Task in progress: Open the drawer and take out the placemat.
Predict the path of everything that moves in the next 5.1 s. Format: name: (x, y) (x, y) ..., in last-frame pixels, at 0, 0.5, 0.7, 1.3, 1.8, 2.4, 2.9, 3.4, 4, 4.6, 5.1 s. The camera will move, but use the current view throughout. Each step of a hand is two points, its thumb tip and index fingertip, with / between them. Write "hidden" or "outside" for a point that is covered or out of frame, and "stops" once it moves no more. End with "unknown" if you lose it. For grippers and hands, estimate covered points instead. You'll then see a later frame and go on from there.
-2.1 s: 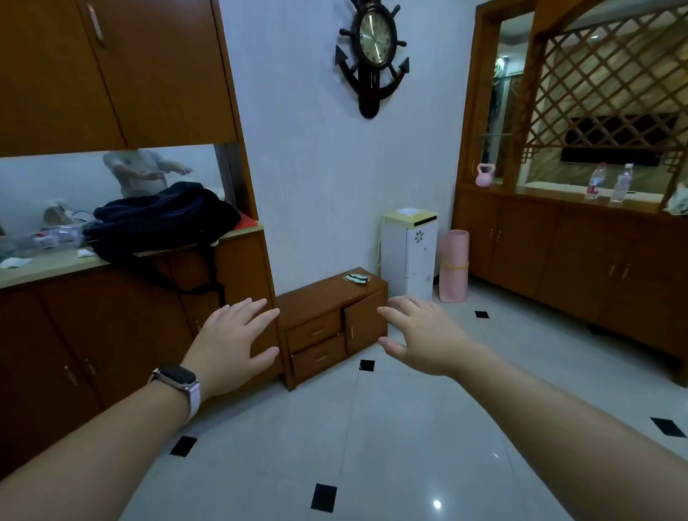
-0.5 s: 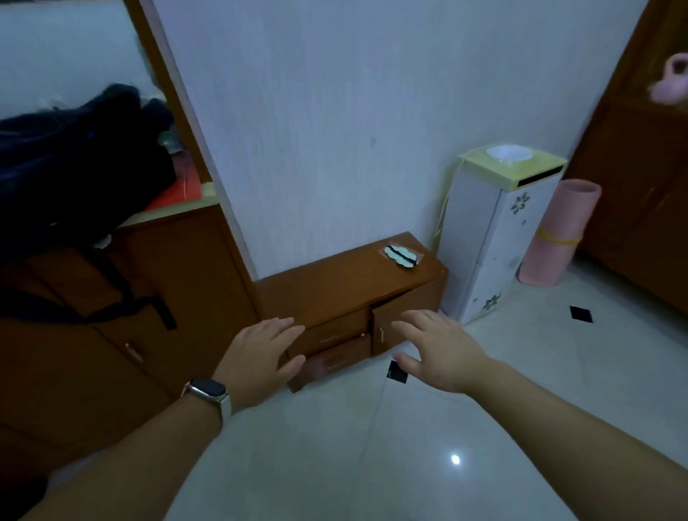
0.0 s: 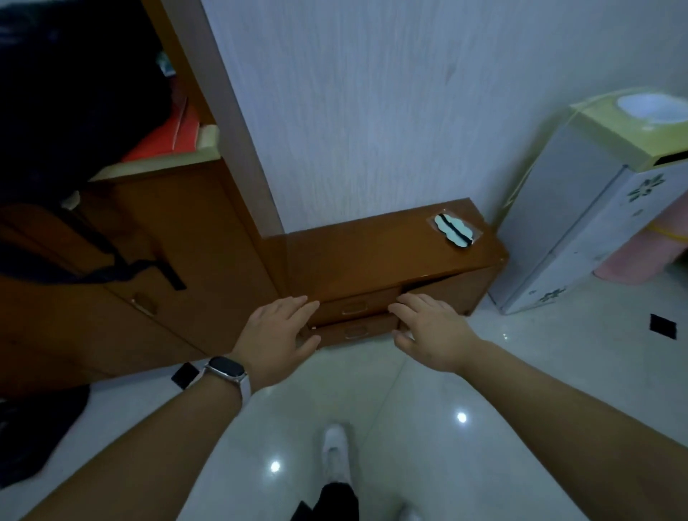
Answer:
wooden drawer with brass handle: (353, 307) (353, 307) (353, 307) (356, 304) (358, 312) (359, 321) (363, 335) stops
white floral 'Beautiful' placemat: hidden hidden hidden hidden hidden (352, 336) (352, 336) (352, 336) (352, 336) (344, 305) (348, 305)
left hand: (318, 335)/(315, 305) (318, 290)/(317, 273) (324, 294)/(323, 279) (331, 305)/(328, 288) (330, 317)/(326, 296) (335, 343)/(328, 326) (339, 359)/(334, 341) (343, 337)/(338, 321) (346, 330)/(341, 321) (339, 328)/(326, 322) (339, 333)/(327, 339)
right hand: (393, 330)/(391, 307) (370, 289)/(369, 281) (362, 306)/(363, 300) (347, 320)/(345, 311) (349, 327)/(347, 320) (360, 353)/(357, 351) (364, 370)/(362, 368) (368, 333)/(366, 324) (373, 328)/(377, 318) (379, 332)/(389, 323) (376, 334)/(391, 328)

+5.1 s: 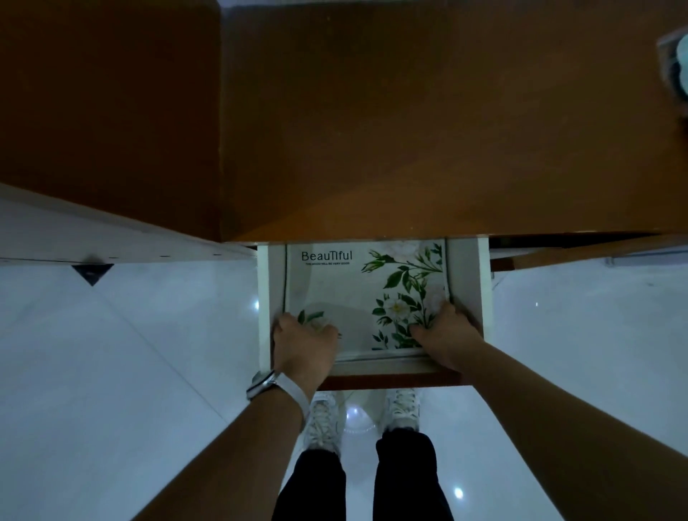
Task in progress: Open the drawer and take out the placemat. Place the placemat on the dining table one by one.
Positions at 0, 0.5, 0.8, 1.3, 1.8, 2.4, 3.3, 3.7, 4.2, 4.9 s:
white floral 'Beautiful' placemat: (365, 292) (374, 282) (376, 283) (375, 284) (370, 287) (384, 293) (394, 304) (403, 329) hidden hidden
stack of colorful floral placemats: (371, 358) (379, 356) (378, 357) (383, 357) (381, 365) (393, 387) (397, 399) (389, 440) outside hidden
left hand: (330, 325)/(303, 320) (333, 320)/(303, 322) (342, 322)/(298, 316) (344, 322)/(301, 314) (342, 326)/(299, 313) (345, 324)/(302, 320) (341, 326)/(315, 321) (331, 329)/(307, 317) (289, 458)/(248, 417) unknown
right hand: (409, 327)/(441, 308) (392, 305)/(438, 293) (399, 313)/(438, 300) (394, 308)/(423, 312) (402, 307)/(435, 297) (428, 321)/(444, 308) (448, 328)/(459, 306) (464, 357)/(477, 329) outside unknown

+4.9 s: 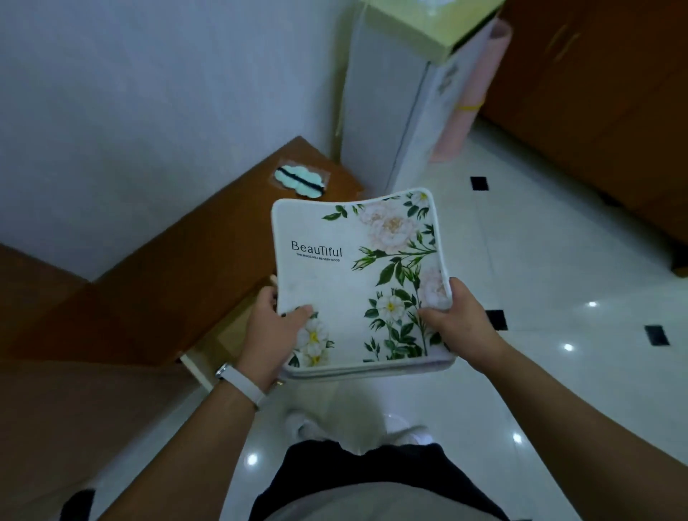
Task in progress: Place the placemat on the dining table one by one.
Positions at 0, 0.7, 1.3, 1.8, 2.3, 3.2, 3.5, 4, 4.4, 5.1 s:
white floral 'Beautiful' placemat: (360, 281) outside outside outside outside hidden hidden hidden hidden hidden
stack of colorful floral placemats: (368, 373) outside outside outside outside outside hidden hidden hidden hidden
left hand: (311, 306)/(296, 294) outside outside outside outside unknown
right hand: (421, 309)/(429, 293) outside outside outside outside unknown

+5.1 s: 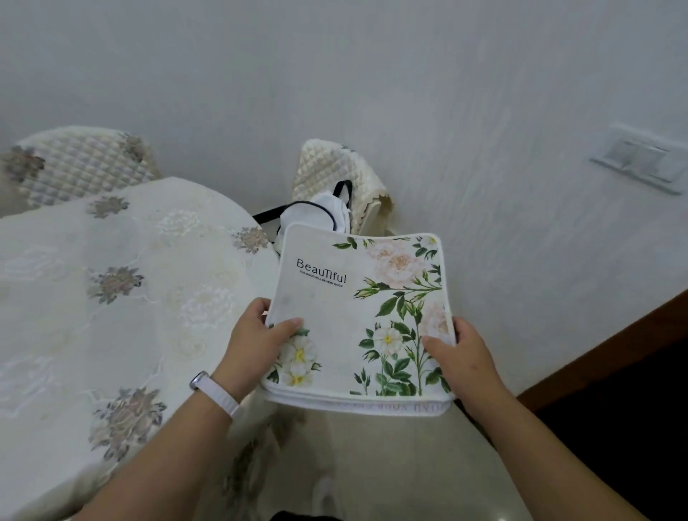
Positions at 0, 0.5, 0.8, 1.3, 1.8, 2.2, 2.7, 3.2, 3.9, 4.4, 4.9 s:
white floral 'Beautiful' placemat: (361, 312) (322, 241) (305, 219) (278, 205) (226, 229) (187, 265) (196, 297) (197, 297) (203, 283) (211, 265) (219, 279)
stack of colorful floral placemats: (357, 407) (330, 313) (324, 272) (316, 239) (272, 255) (246, 283) (257, 303) (260, 296) stops
left hand: (299, 319)/(285, 313) (276, 254)/(263, 254) (267, 233)/(255, 236) (252, 224)/(240, 230) (204, 252)/(192, 259) (174, 301)/(161, 307) (196, 339)/(187, 351) (186, 344)/(176, 344) (190, 325)/(178, 328) (203, 303)/(189, 307) (228, 325)/(217, 326)
right hand: (425, 337)/(428, 324) (374, 254)/(375, 245) (348, 224)/(348, 217) (314, 201)/(312, 196) (266, 217)/(260, 213) (229, 243)/(223, 239) (228, 260)/(224, 259) (227, 258)/(222, 257) (224, 247)/(222, 246) (224, 234)/(221, 233) (223, 243)/(216, 244)

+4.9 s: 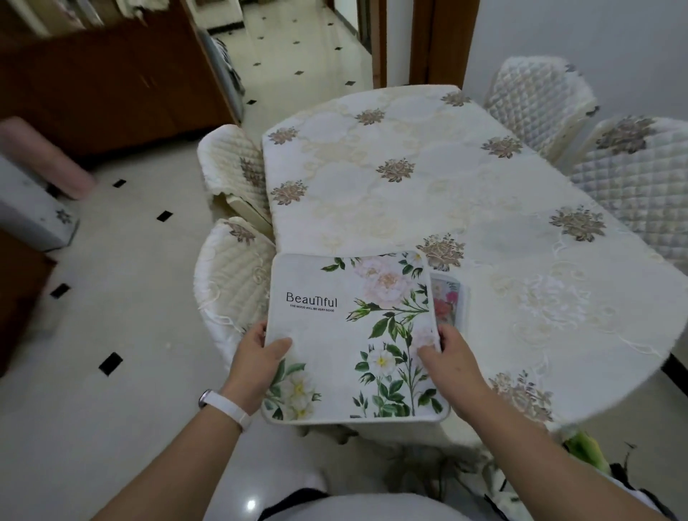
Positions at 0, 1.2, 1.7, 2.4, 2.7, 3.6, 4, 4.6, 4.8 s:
white floral 'Beautiful' placemat: (354, 335) (32, 343) (72, 238) (122, 164) (133, 133) (241, 116) (282, 128) (304, 151) (306, 154)
left hand: (289, 341)/(287, 330) outside (24, 264)/(19, 259) (92, 179)/(89, 173) (111, 140)/(108, 133) (228, 104)/(232, 99) (272, 112)/(276, 107) (299, 137)/(301, 131) (299, 137)/(304, 132)
right hand: (420, 343)/(418, 333) (85, 312)/(81, 306) (118, 221)/(115, 218) (153, 158)/(153, 154) (157, 132)/(159, 128) (249, 134)/(251, 135) (287, 151)/(288, 157) (306, 173)/(305, 178) (306, 179)/(318, 183)

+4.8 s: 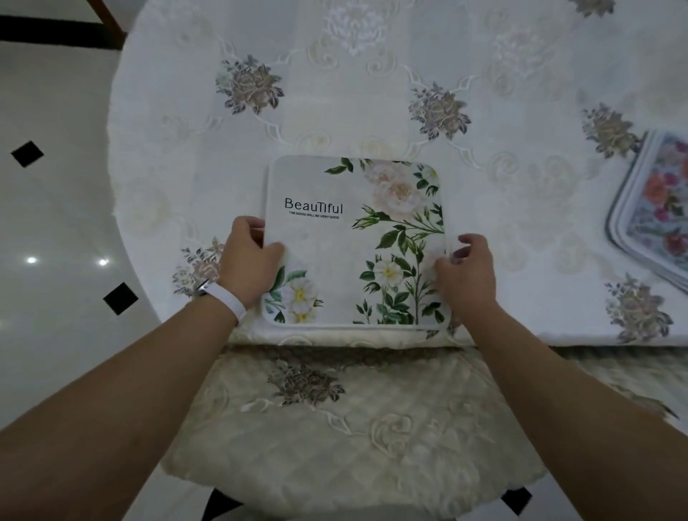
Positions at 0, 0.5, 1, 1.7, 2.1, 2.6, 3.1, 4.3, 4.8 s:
white floral 'Beautiful' placemat: (356, 242) (354, 249) (351, 253) (354, 248) (352, 245) (353, 246) (352, 241) (354, 222) (354, 222)
left hand: (278, 242)/(265, 226) (341, 200)/(342, 174) (348, 178)/(340, 149) (361, 246)/(355, 215) (310, 237)/(290, 201) (353, 299)/(348, 262) (306, 294)/(289, 251) (392, 414)/(399, 368) outside
right hand: (444, 257)/(457, 240) (365, 201)/(366, 173) (358, 183)/(366, 155) (367, 229)/(376, 201) (415, 234)/(439, 207) (361, 293)/(363, 257) (415, 287)/(436, 252) (570, 471)/(575, 425) outside

